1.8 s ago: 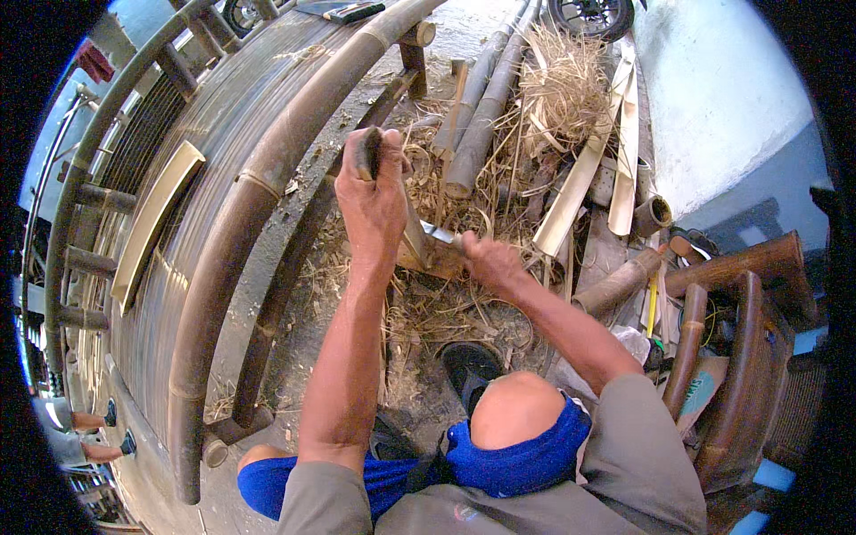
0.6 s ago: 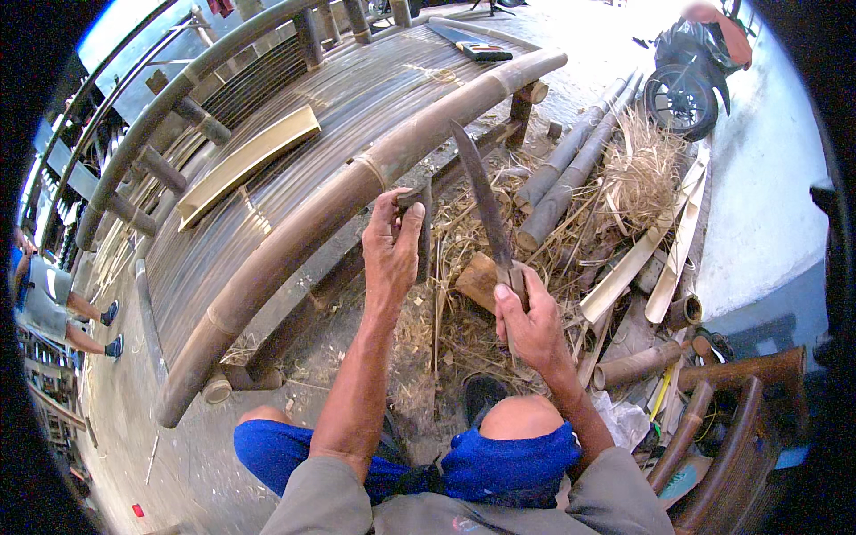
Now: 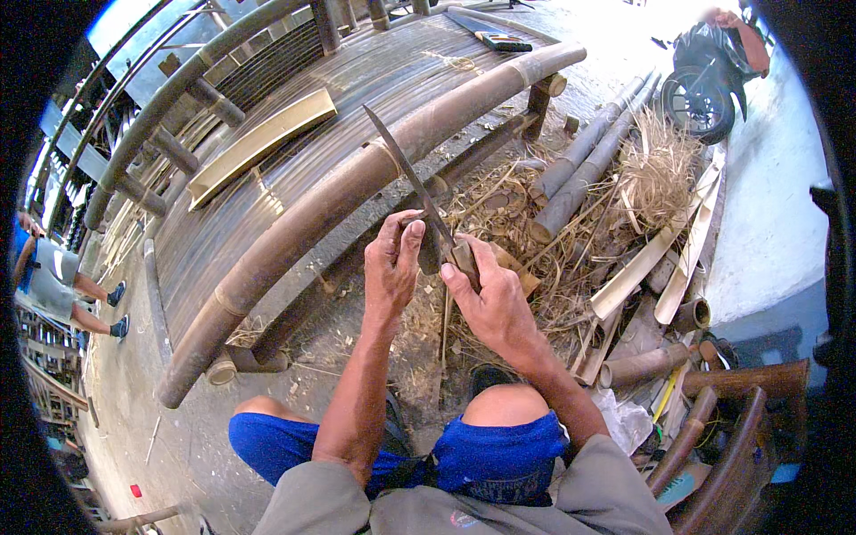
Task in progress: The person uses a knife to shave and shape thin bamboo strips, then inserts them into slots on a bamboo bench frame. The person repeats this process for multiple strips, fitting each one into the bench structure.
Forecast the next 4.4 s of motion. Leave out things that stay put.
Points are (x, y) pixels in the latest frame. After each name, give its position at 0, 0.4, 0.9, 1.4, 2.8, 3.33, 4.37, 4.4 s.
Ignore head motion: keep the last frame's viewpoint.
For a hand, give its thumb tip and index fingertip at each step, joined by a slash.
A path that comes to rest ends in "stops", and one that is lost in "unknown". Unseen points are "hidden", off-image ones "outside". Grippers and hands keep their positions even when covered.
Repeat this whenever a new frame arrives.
long knife with wooden handle: (424, 197) (431, 195) (424, 211) (423, 199) (489, 255) (476, 274) (442, 206) (445, 207)
left hand: (421, 221)/(416, 214) (426, 223)/(425, 211) (428, 224)/(424, 217) (429, 223)/(425, 217) (447, 203)/(438, 196) (385, 183)/(389, 177) (438, 221)/(437, 215) (441, 222)/(439, 215)
right hand: (449, 268)/(462, 241) (456, 267)/(466, 240) (453, 275)/(468, 239) (456, 274)/(467, 242) (490, 272)/(506, 267) (479, 303)/(484, 307) (464, 277)/(476, 256) (466, 276)/(479, 257)

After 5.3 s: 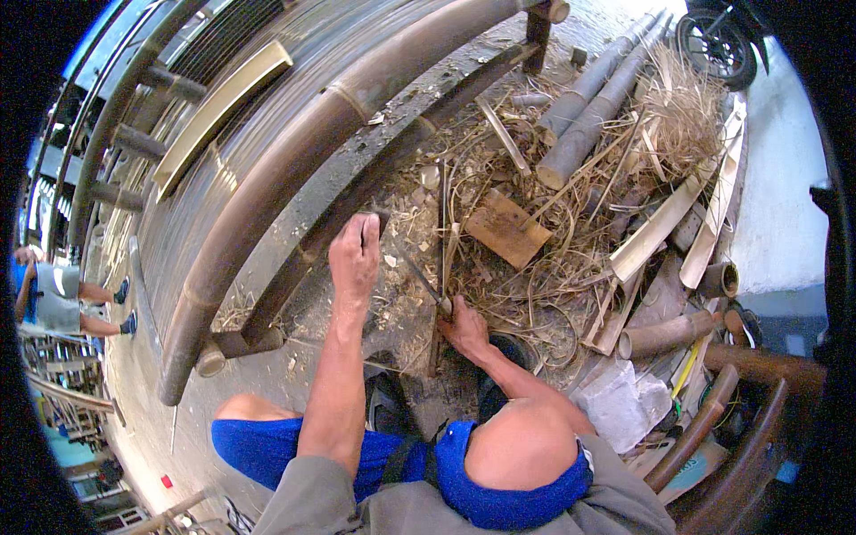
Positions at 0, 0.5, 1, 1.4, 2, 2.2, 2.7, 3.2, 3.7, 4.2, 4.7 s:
long knife with wooden handle: (423, 281) (496, 274) (533, 263) (530, 282) (471, 250) (443, 255) (474, 243) (487, 260) (480, 243) (425, 220) (477, 249)
wide split bamboo slat: (379, 225) (450, 268) stops
thin bamboo strip: (443, 227) (462, 278) (441, 204) (439, 171) (454, 204) (454, 210) (434, 210) (426, 214) (448, 203) (424, 209) (423, 209)
left hand: (372, 215)/(369, 221) (438, 219)/(441, 224) (421, 169)/(438, 179) (398, 141)/(420, 139) (338, 159)/(378, 202) (336, 171)/(376, 215) (299, 170)/(345, 205) (286, 173)/(328, 202) (334, 170)/(368, 185) (333, 171)/(360, 207) (310, 175)/(338, 211)
right hand: (439, 319)/(453, 306) (479, 340)/(485, 332) (533, 315)/(539, 314) (528, 310)/(539, 303) (476, 285)/(482, 263) (448, 270)/(462, 261) (467, 269)/(475, 265) (496, 282)/(509, 286) (486, 280)/(494, 273) (451, 276)/(468, 264) (476, 274)/(488, 275)

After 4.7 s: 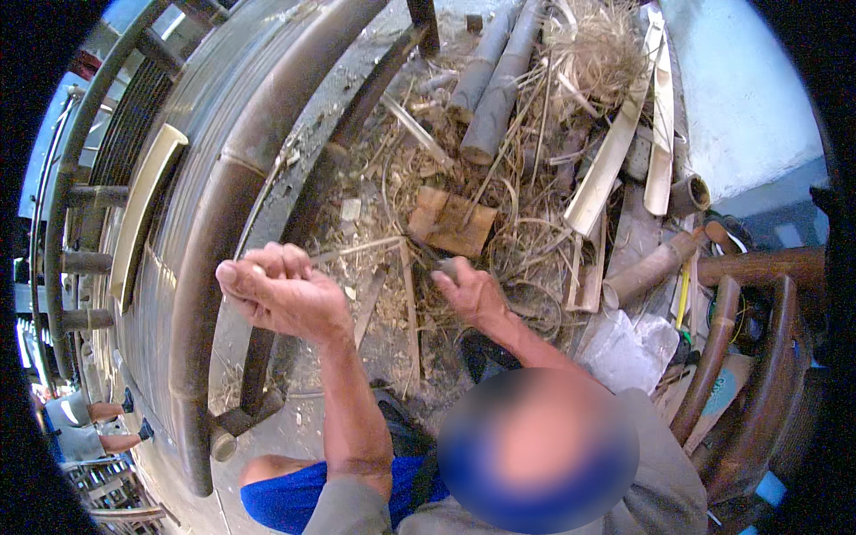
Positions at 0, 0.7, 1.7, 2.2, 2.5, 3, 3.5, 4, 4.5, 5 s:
long knife with wooden handle: (425, 254) (452, 231) (536, 163) (443, 159) (431, 220) (524, 143) (424, 193) (358, 192) (422, 192) (479, 281)
thin bamboo strip: (332, 255) (342, 197) (415, 226) (422, 235) (434, 244) (372, 225) (307, 193) (368, 226) (317, 240) (332, 243)
left hand: (220, 262)/(260, 283) (364, 188)/(374, 184) (419, 225)/(426, 211) (424, 232)/(422, 213) (434, 235)/(431, 217) (387, 215)/(397, 209) (321, 187)/(322, 178) (386, 230)/(375, 214) (295, 212)/(301, 211) (249, 201)/(276, 214)
right hand: (432, 281)/(446, 275) (464, 270)/(474, 260) (549, 156)/(564, 155) (491, 196)/(507, 189) (499, 229)/(513, 220) (525, 192)/(528, 191) (447, 257)/(435, 225) (398, 237)/(374, 244) (447, 244)/(433, 216) (481, 300)/(483, 313)

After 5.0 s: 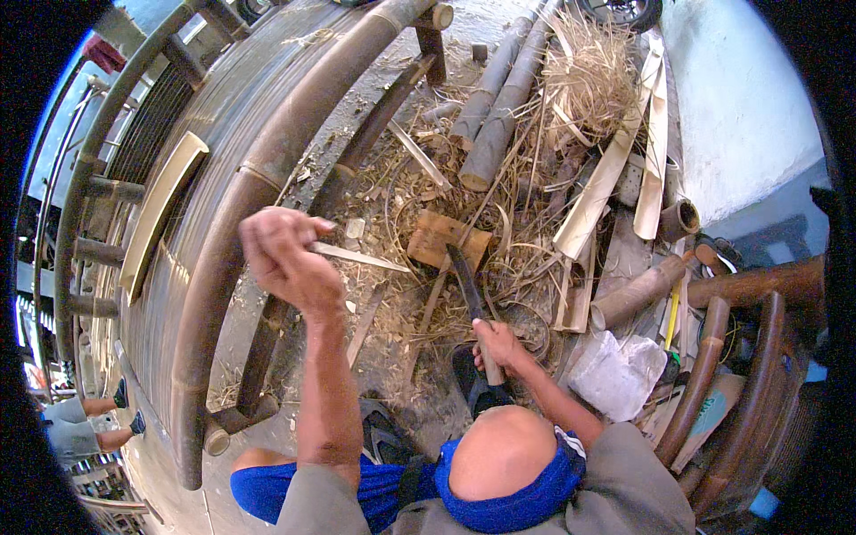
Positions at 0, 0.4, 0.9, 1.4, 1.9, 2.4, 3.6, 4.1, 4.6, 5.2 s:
long knife with wooden handle: (472, 301) (437, 320) (450, 272) (390, 231) (386, 233) (374, 251) (378, 297) (407, 261) (425, 271) (422, 273)
thin bamboo strip: (337, 251) (329, 234) (369, 237) (370, 246) (373, 250) (358, 259) (345, 258) (346, 256) (351, 265) (342, 272)
left hand: (269, 209)/(291, 223) (189, 219)/(239, 239) (260, 209)/(309, 240) (276, 228)/(315, 245) (289, 230)/(324, 241) (274, 245)/(310, 259) (247, 248)/(275, 236) (242, 248)/(268, 233) (238, 255)/(267, 244) (233, 265)/(262, 253)
right hand: (474, 319)/(476, 332) (450, 345)/(459, 356) (464, 327)/(471, 307) (413, 286)/(425, 271) (415, 296)/(431, 277) (397, 301)/(410, 282) (398, 297)/(406, 282) (409, 280)/(427, 277) (432, 288)/(445, 291) (425, 287)/(437, 282)

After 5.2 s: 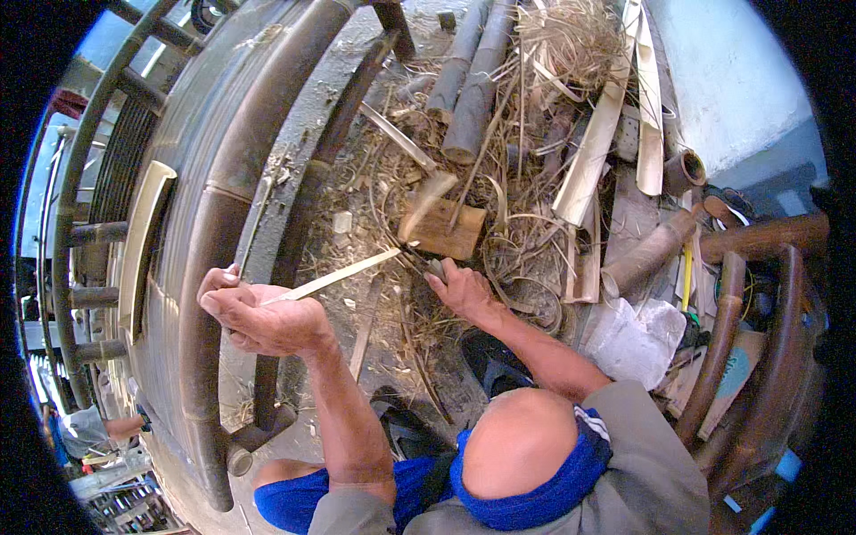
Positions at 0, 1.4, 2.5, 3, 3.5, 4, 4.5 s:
long knife with wooden handle: (417, 259) (407, 258) (438, 245) (422, 260) (452, 227) (435, 247) (427, 272)
thin bamboo strip: (321, 282) (327, 263) (329, 261) (327, 261) (329, 275) (324, 245) (297, 282)
left hand: (205, 299)/(234, 278) (202, 267)/(256, 270) (200, 298)/(257, 289) (210, 295)/(262, 293) (301, 255)/(347, 256) (306, 225)/(311, 223) (188, 288)/(225, 284)
right hand: (422, 274)/(435, 267) (425, 278)/(440, 272) (442, 270)/(456, 271) (430, 282)/(448, 279) (466, 261)/(479, 274) (458, 275)/(477, 286) (438, 298)/(448, 289)

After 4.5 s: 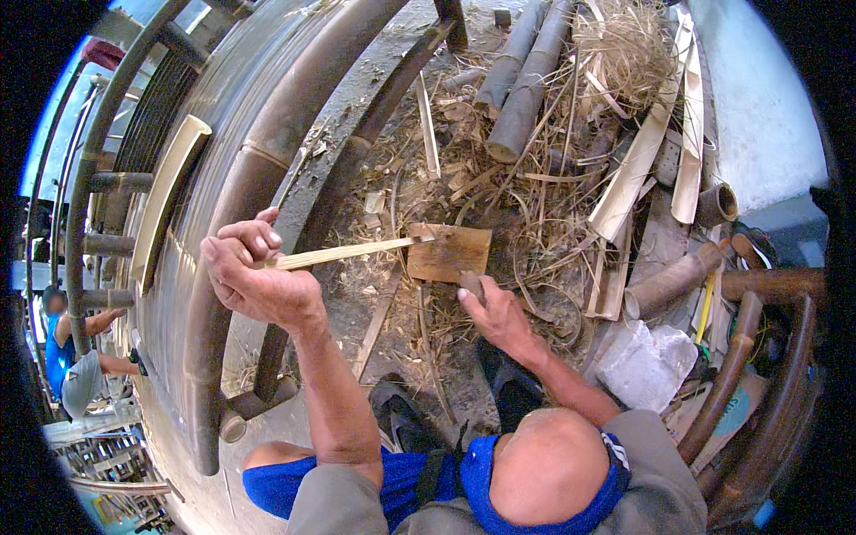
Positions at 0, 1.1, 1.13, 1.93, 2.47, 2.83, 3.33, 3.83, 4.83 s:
long knife with wooden handle: (455, 265) (340, 281) (369, 266) (407, 258) (435, 249) (431, 248) (436, 261) (409, 259) (430, 264)
thin bamboo strip: (328, 254) (350, 270) (347, 272) (337, 269) (337, 265) (334, 264) (334, 261) (339, 259) (349, 252)
left hand: (212, 245)/(251, 246) (218, 286)/(252, 263) (218, 287)/(251, 262) (209, 281)/(245, 260) (205, 275)/(240, 254) (202, 277)/(236, 255) (203, 268)/(236, 246) (206, 264)/(237, 236) (206, 269)/(256, 266)
right hand: (462, 293)/(473, 284) (403, 315)/(416, 301) (408, 307)/(423, 295) (420, 283)/(436, 279) (429, 274)/(445, 270) (432, 278)/(448, 273) (436, 280)/(451, 270) (449, 292)/(458, 282) (458, 305)/(474, 303)

